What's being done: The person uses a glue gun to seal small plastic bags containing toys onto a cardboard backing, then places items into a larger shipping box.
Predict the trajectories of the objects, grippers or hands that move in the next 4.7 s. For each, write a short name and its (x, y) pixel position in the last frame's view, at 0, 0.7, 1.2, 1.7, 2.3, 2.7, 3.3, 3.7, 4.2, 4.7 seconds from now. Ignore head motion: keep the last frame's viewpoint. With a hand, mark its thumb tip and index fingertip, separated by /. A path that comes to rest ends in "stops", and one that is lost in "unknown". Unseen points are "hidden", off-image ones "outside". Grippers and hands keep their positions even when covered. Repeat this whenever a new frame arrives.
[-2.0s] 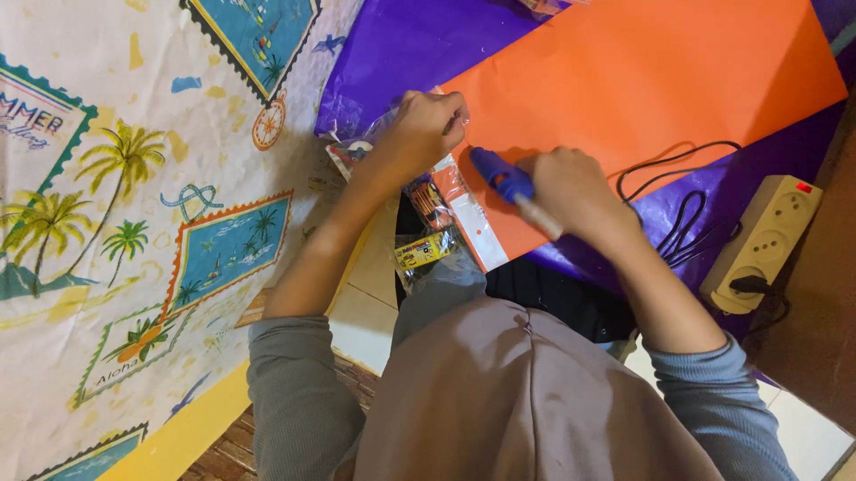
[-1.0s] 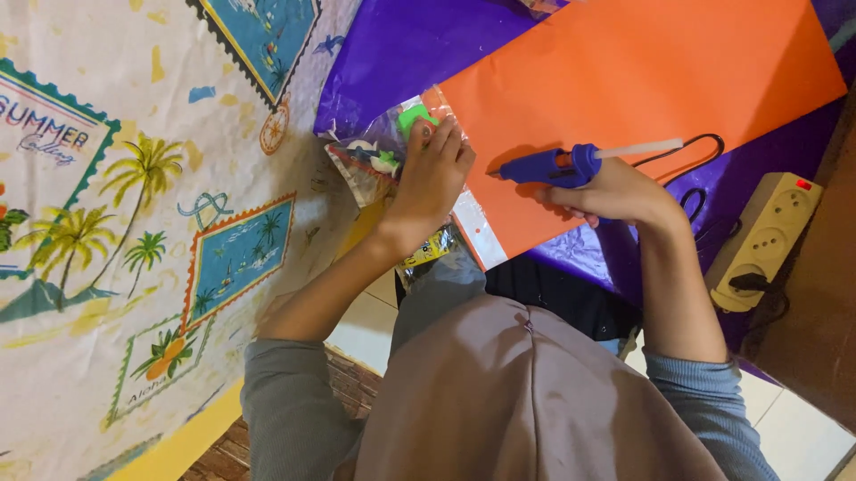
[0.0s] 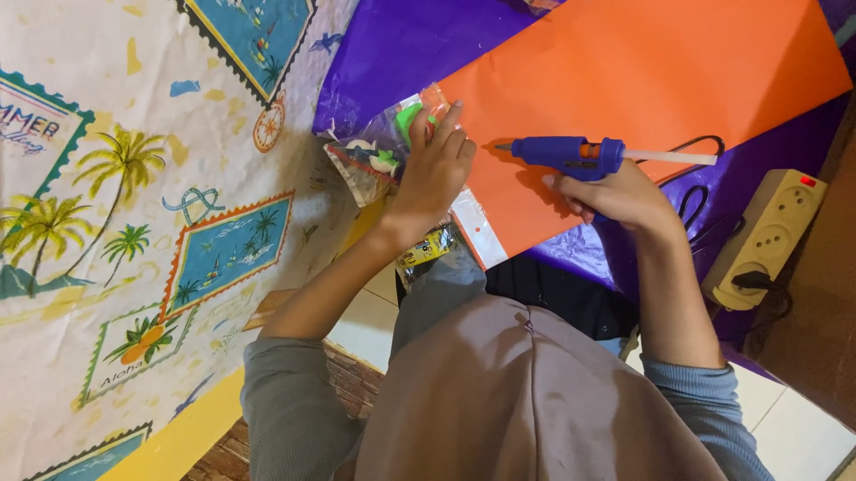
blue glue gun: (570, 156) (523, 174) (520, 172) (519, 172) (519, 175) (519, 178) (510, 196) (499, 205) (513, 202) (525, 192)
right hand: (557, 183)/(570, 206) (526, 199)/(528, 190) (523, 194)/(534, 192) (523, 195)/(536, 195) (522, 194)/(538, 201) (522, 199)/(536, 201) (518, 217)/(528, 188) (524, 214)/(522, 192) (522, 230)/(530, 212) (519, 216)/(531, 204)

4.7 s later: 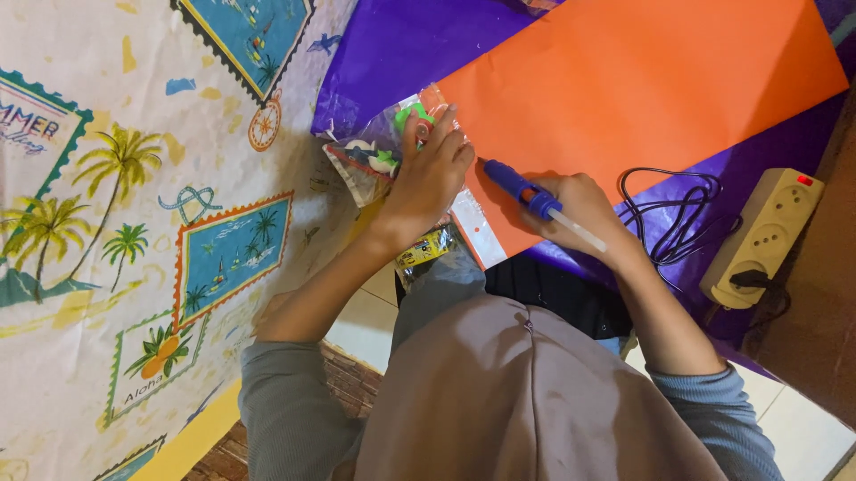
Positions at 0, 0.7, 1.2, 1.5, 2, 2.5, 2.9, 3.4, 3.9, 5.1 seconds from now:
blue glue gun: (523, 191) (519, 188) (527, 176) (548, 162) (563, 158) (574, 154) (598, 128) stops
left hand: (461, 153)/(472, 145) (459, 146)/(472, 144) (457, 143)/(479, 139) (457, 151)/(471, 148) (468, 154)/(472, 147) (463, 156)/(475, 151) (461, 177)/(472, 155) (466, 175)/(469, 161) (469, 148)/(465, 135) (459, 135)/(446, 108)
right hand: (517, 215)/(529, 203) (517, 214)/(524, 197) (520, 201)/(537, 201) (535, 184)/(555, 195) (543, 188)/(574, 166) (609, 176)/(597, 143) (626, 156)/(622, 106) (606, 150)/(611, 110) (494, 183)/(474, 146) (485, 175)/(475, 137)

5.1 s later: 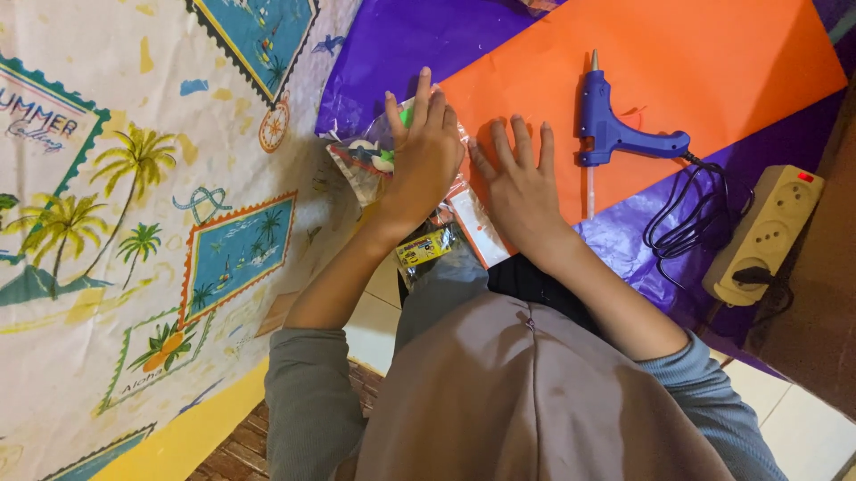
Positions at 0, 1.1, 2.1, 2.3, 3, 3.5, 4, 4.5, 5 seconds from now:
bagged green toy camera: (411, 123) (409, 120) (406, 123) (405, 123) (403, 125) (421, 144) (433, 157) (435, 157) hidden
left hand: (461, 138)/(448, 111) (458, 124)/(447, 104) (465, 138)/(447, 103) (465, 139)/(446, 106) (469, 141)/(474, 125) (462, 134)/(438, 93) (451, 114)/(435, 116) (448, 121)/(432, 108) (458, 119)/(444, 117)
right hand: (487, 178)/(477, 140) (493, 199)/(478, 143) (511, 197)/(486, 180) (499, 190)/(502, 182) (545, 188)/(565, 189) (550, 185)/(562, 227) (494, 200)/(495, 198) (454, 175)/(462, 171) (460, 181)/(461, 179)

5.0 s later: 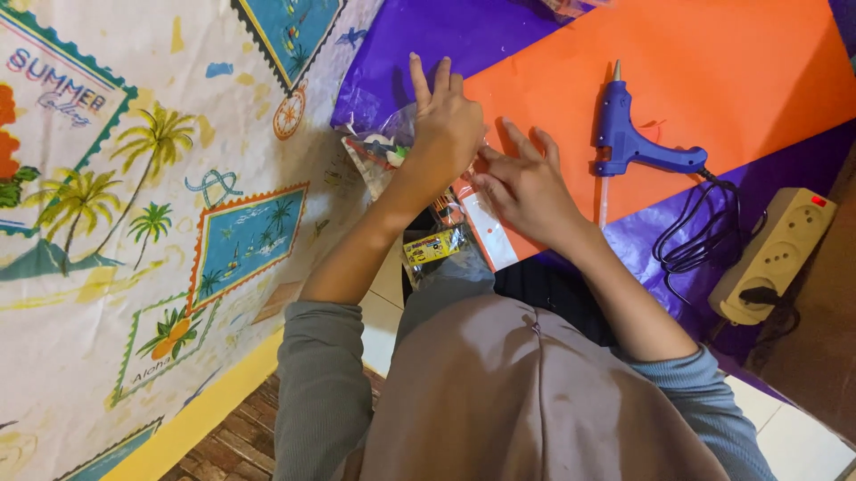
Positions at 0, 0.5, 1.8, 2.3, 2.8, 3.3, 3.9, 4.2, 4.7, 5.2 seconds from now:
left hand: (480, 123)/(466, 120) (488, 102)/(470, 79) (805, 233)/(799, 223) (802, 235)/(781, 221) (775, 254)/(776, 239) (780, 264)/(791, 256) (798, 263)/(827, 264) (737, 238)/(741, 225) (764, 260)/(761, 245) (790, 281)/(790, 258)
right hand: (481, 185)/(482, 183) (606, 190)/(600, 180) (789, 268)/(761, 215) outside outside outside (838, 293)/(768, 274) (786, 301)/(702, 236) (806, 317)/(713, 252) outside

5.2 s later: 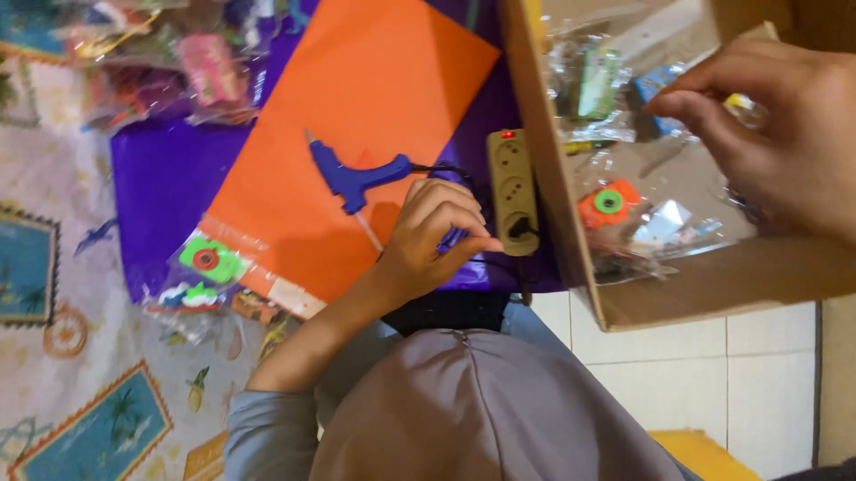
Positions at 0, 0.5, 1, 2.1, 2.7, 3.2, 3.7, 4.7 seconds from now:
bagged black and red toy with white header: (626, 265) (626, 265) (626, 265) (626, 265) (626, 265) (626, 265) (606, 272) (489, 166)
bagged green toy box: (598, 83) (598, 83) (641, 251) (697, 206) (697, 206) (697, 206) hidden hidden
bag of small white dice: (635, 120) (635, 120) (635, 120) (635, 120) (596, 126) (687, 139) hidden hidden
left hand: (498, 246)/(479, 234) (548, 241)/(547, 224) (567, 246)/(563, 214) (557, 250)/(561, 222) (554, 248)/(558, 220) (554, 250)/(558, 222) (554, 252)/(567, 224) (484, 274)/(456, 177)
right hand: (670, 106)/(673, 102) (603, 143)/(561, 107) (618, 220)/(605, 228) (600, 152)/(600, 132) (577, 150)/(572, 116) (579, 168)/(551, 150) (591, 287)/(580, 244) (579, 173)/(555, 154)

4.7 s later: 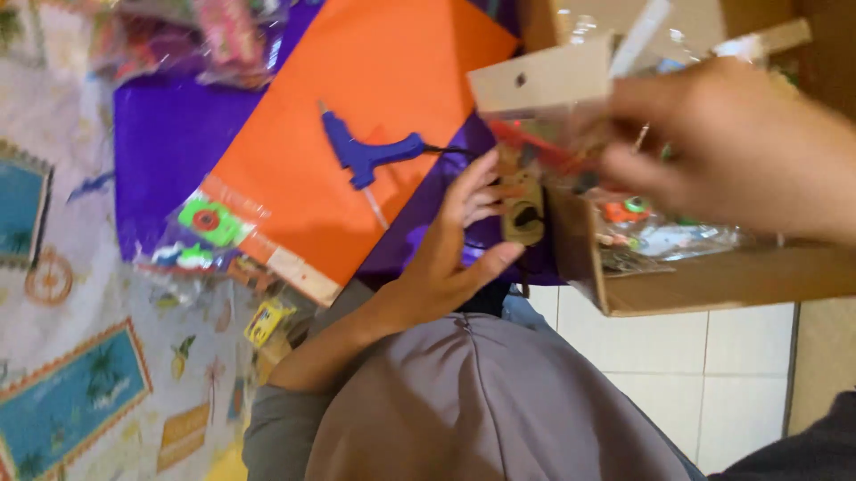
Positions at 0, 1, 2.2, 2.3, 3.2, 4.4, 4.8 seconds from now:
blue glue gun: (358, 152) (358, 152) (358, 152) (385, 175) (357, 248) (351, 237) (354, 236)
bagged black and red toy with white header: (546, 127) (320, 273) (263, 318) (271, 317) (276, 303) (334, 320) (311, 328)
left hand: (514, 252)/(494, 158) (366, 298)/(351, 267) (252, 297)/(277, 295) (264, 296)/(283, 297) (277, 282)/(282, 275) (339, 260)/(334, 233) (310, 279)/(319, 241)
right hand: (614, 158)/(592, 140) (367, 228)/(359, 228) (451, 174)/(414, 139) (466, 177)/(428, 142) (404, 249)/(395, 231) (395, 247)/(406, 231) (396, 246)/(407, 230)

